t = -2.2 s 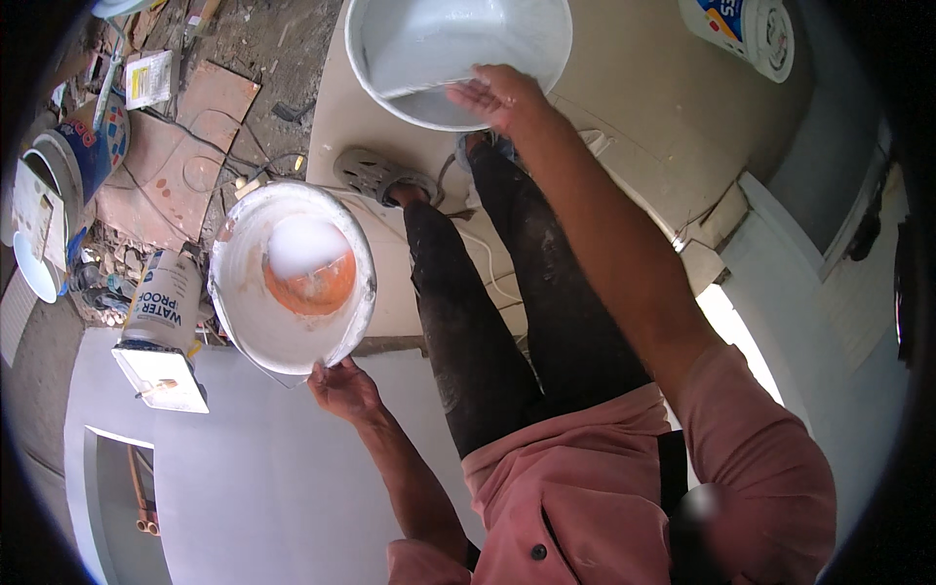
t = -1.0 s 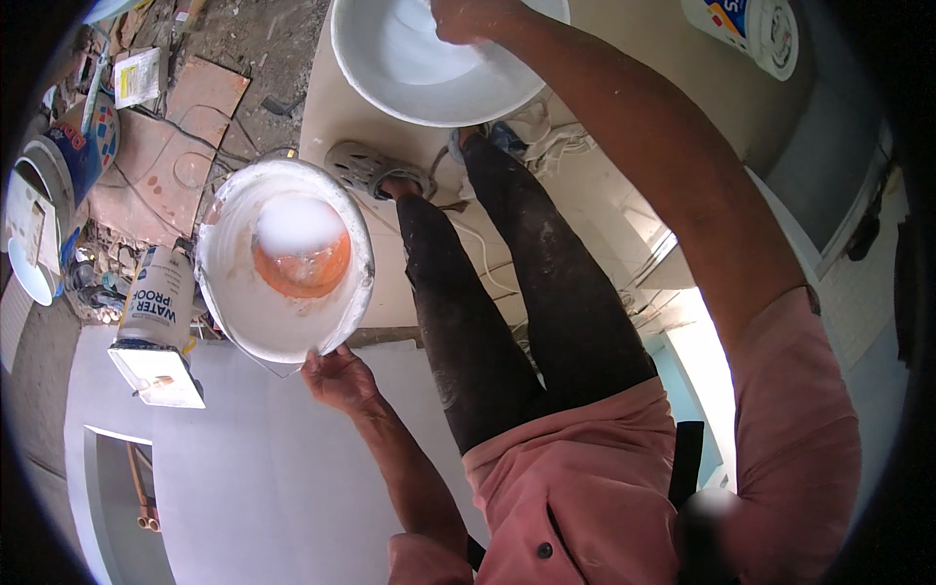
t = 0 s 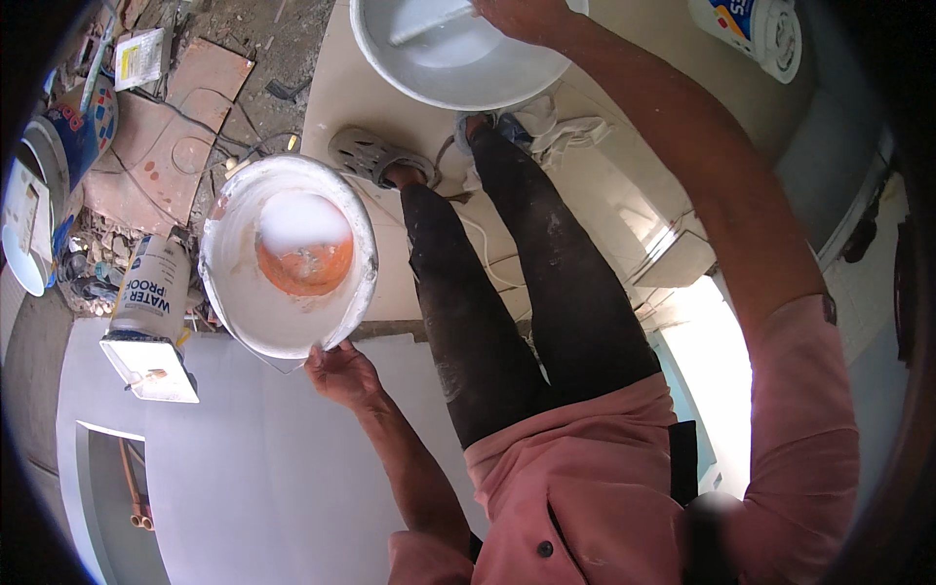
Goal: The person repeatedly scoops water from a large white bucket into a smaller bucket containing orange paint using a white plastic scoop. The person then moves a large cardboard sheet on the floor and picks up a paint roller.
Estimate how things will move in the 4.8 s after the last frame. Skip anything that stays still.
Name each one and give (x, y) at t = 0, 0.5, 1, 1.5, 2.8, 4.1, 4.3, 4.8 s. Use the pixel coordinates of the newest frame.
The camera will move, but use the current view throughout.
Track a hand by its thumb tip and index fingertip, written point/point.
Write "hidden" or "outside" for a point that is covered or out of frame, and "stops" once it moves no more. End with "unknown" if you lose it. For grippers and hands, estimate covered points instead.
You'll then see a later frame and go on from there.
small orange bucket coated in white: (290, 256) (284, 256) (288, 255) (301, 257) (456, 128) (230, 25) (231, 29) (232, 125)
flat white plastic scraper: (436, 22) (483, 48) (429, 46) (500, 54) (507, 50) (491, 33) (479, 35) (502, 26)
left hand: (312, 350)/(304, 328) (307, 354)/(302, 327) (307, 357)/(302, 329) (314, 374)/(301, 351) (559, 214)/(548, 215) (224, 81)/(220, 77) (224, 85)/(222, 79) (260, 199)/(256, 179)
right hand: (487, 2)/outside (497, 36)/(495, 41) (488, 74)/(474, 68) (535, 42)/(526, 43) (499, 49)/(509, 71) (541, 87)/(521, 78) (534, 67)/(523, 63) (504, 27)/(513, 24)

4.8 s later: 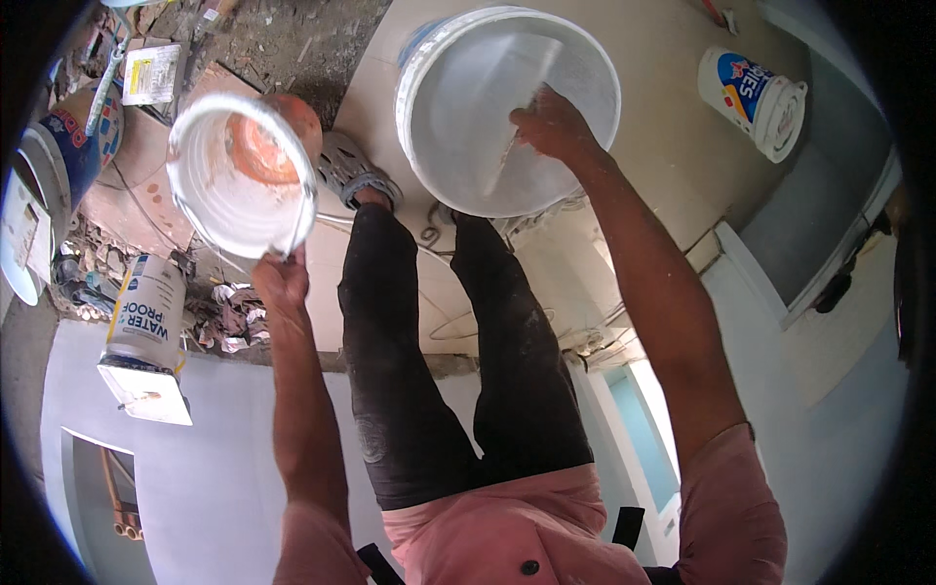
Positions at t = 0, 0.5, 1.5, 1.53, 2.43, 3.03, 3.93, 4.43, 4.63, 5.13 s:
small orange bucket coated in white: (249, 171) (305, 283) (356, 288) (357, 288) (336, 303) (334, 305) (309, 308) (318, 307) (319, 304) (312, 303)
flat white plastic scraper: (519, 110) (535, 127) (516, 124) (507, 129) (479, 103) (523, 142) (507, 86) (473, 133) (461, 111) (493, 115)
left hand: (276, 251)/(271, 228) (335, 352)/(333, 330) (358, 364)/(367, 353) (358, 364)/(367, 352) (344, 371)/(346, 352) (342, 365)/(350, 347) (327, 370)/(333, 352) (325, 372)/(336, 352) (325, 369)/(335, 350) (317, 368)/(324, 349)
right hand: (522, 114)/(529, 107) (574, 157)/(558, 143) (523, 131)/(528, 131) (522, 136)/(523, 139) (515, 91)/(510, 89) (558, 164)/(560, 146) (529, 103)/(545, 101) (510, 193)/(496, 177) (495, 167)/(483, 156) (500, 114)/(496, 118)

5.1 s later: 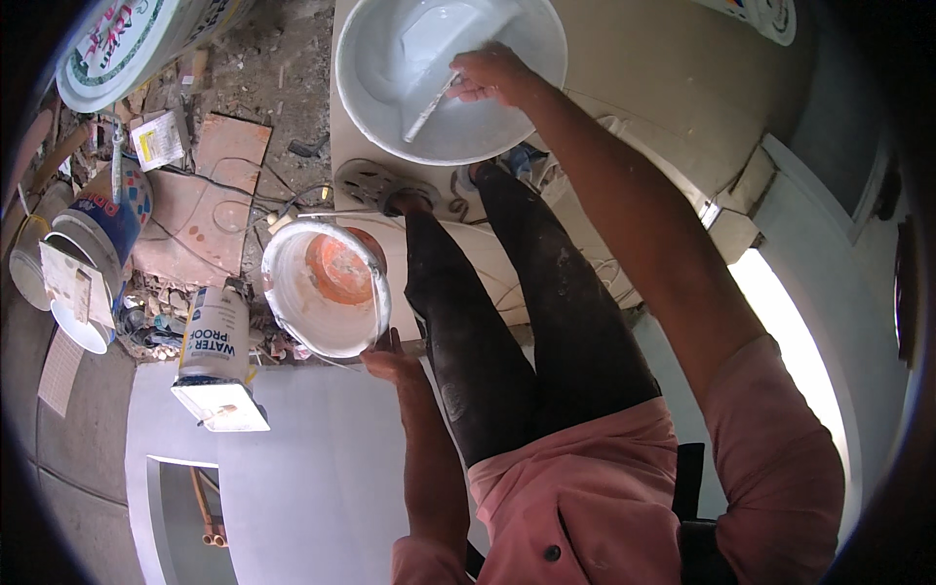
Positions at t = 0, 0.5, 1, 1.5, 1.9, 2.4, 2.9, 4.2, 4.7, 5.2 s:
small orange bucket coated in white: (328, 285) (328, 293) (313, 297) (232, 198) (226, 100) (228, 97) (228, 97) (228, 97) (228, 97) hidden
flat white plastic scraper: (446, 66) (455, 83) (463, 72) (445, 37) (390, 102) (405, 77) (406, 49) (452, 18) (538, 79) hidden
left hand: (355, 349)/(366, 331) (363, 351)/(369, 333) (355, 341)/(359, 322) (252, 252)/(261, 236) (230, 153)/(232, 148) (218, 174)/(225, 178) (343, 241)/(344, 251) (292, 306)/(302, 302) (289, 336)/(283, 324) (636, 72)/(585, 41)
right hand: (450, 62)/(452, 68) (501, 79)/(493, 70) (471, 66)/(459, 54) (478, 54)/(497, 45) (470, 118)/(461, 124) (464, 88)/(461, 94) (447, 74)/(447, 66) (480, 32)/(477, 22) (578, 226)/(582, 224) (652, 328)/(636, 329)

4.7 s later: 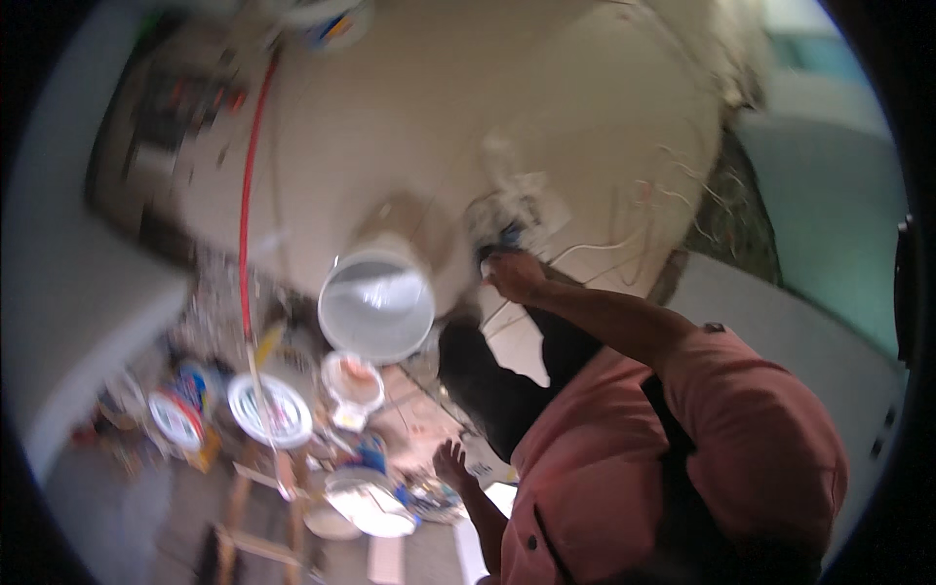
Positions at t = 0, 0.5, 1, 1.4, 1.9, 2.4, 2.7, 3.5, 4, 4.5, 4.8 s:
left hand: (440, 448)/(442, 444) (357, 286)/(350, 285) (328, 82)/(323, 95) outside outside outside outside outside outside outside outside
right hand: (488, 281)/(494, 270) (640, 223)/(638, 234) (642, 191)/(650, 202) (640, 153)/(641, 164) (688, 99)/(689, 102) (722, 62)/(723, 69) (712, 67)/(714, 79) (755, 86)/(755, 90) (729, 31)/(730, 38) (651, 30)/(649, 38) (632, 26)/(625, 35)

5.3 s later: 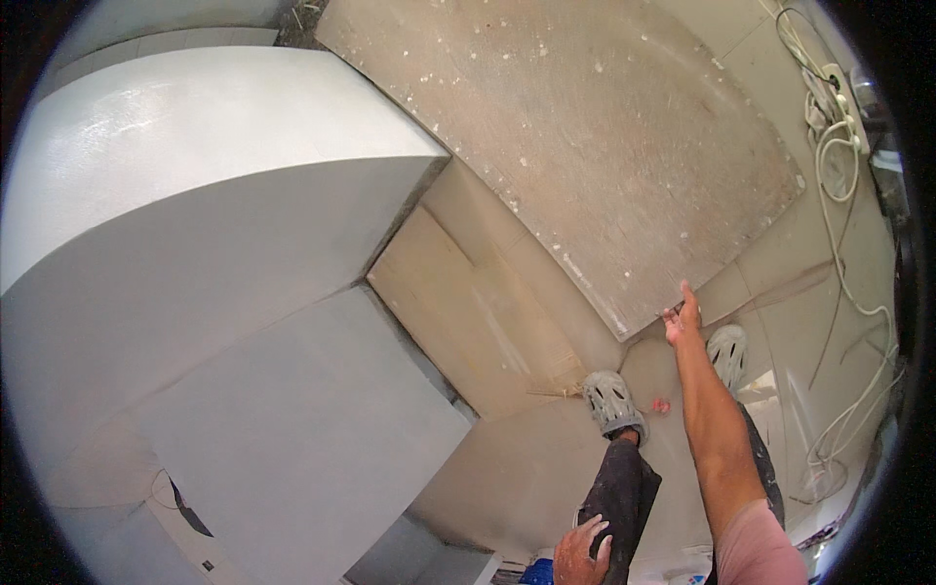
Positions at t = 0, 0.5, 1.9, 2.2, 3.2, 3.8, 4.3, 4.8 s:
large paint-spattered brown sheet: (585, 146) (584, 95) (660, 268) (662, 284) (733, 454) (749, 426) (720, 429) (780, 472)
left hand: (612, 540)/(607, 523) (578, 540)/(575, 523) (396, 270)/(440, 252) (498, 295)/(510, 272) (721, 567)/(718, 541) (736, 541)/(728, 517) (742, 389)/(723, 358) (800, 520)/(804, 492)
right hand: (684, 281)/(677, 289) (749, 284)/(732, 302) (733, 512)/(720, 513) (729, 521)/(714, 520) (653, 584)/(653, 575) (737, 561)/(727, 549) (722, 561)/(711, 548) outside

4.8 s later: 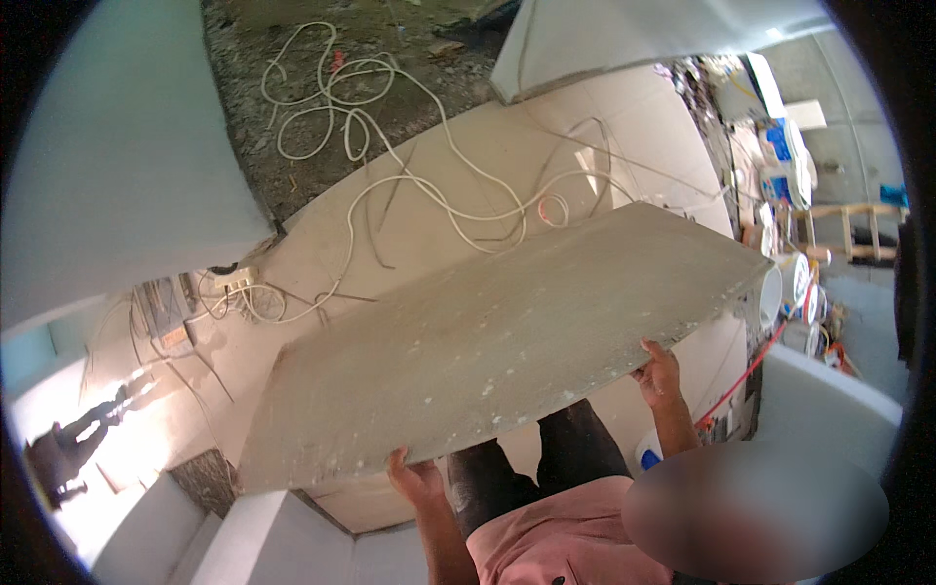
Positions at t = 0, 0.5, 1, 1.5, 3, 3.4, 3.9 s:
large paint-spattered brown sheet: (490, 348) (467, 261) (455, 235) (455, 235) (457, 208) stops
left hand: (403, 450)/(395, 438) (440, 330)/(438, 333) (413, 314)/(408, 312) (411, 321)/(420, 321) (441, 415)/(438, 409) (397, 459)/(397, 453) (400, 423)/(394, 420)
right hand: (647, 340)/(643, 337) (649, 223)/(642, 218) (612, 216)/(608, 218) (583, 221)/(574, 231) (639, 410)/(641, 396) (647, 466)/(652, 449) (645, 460)/(645, 457)

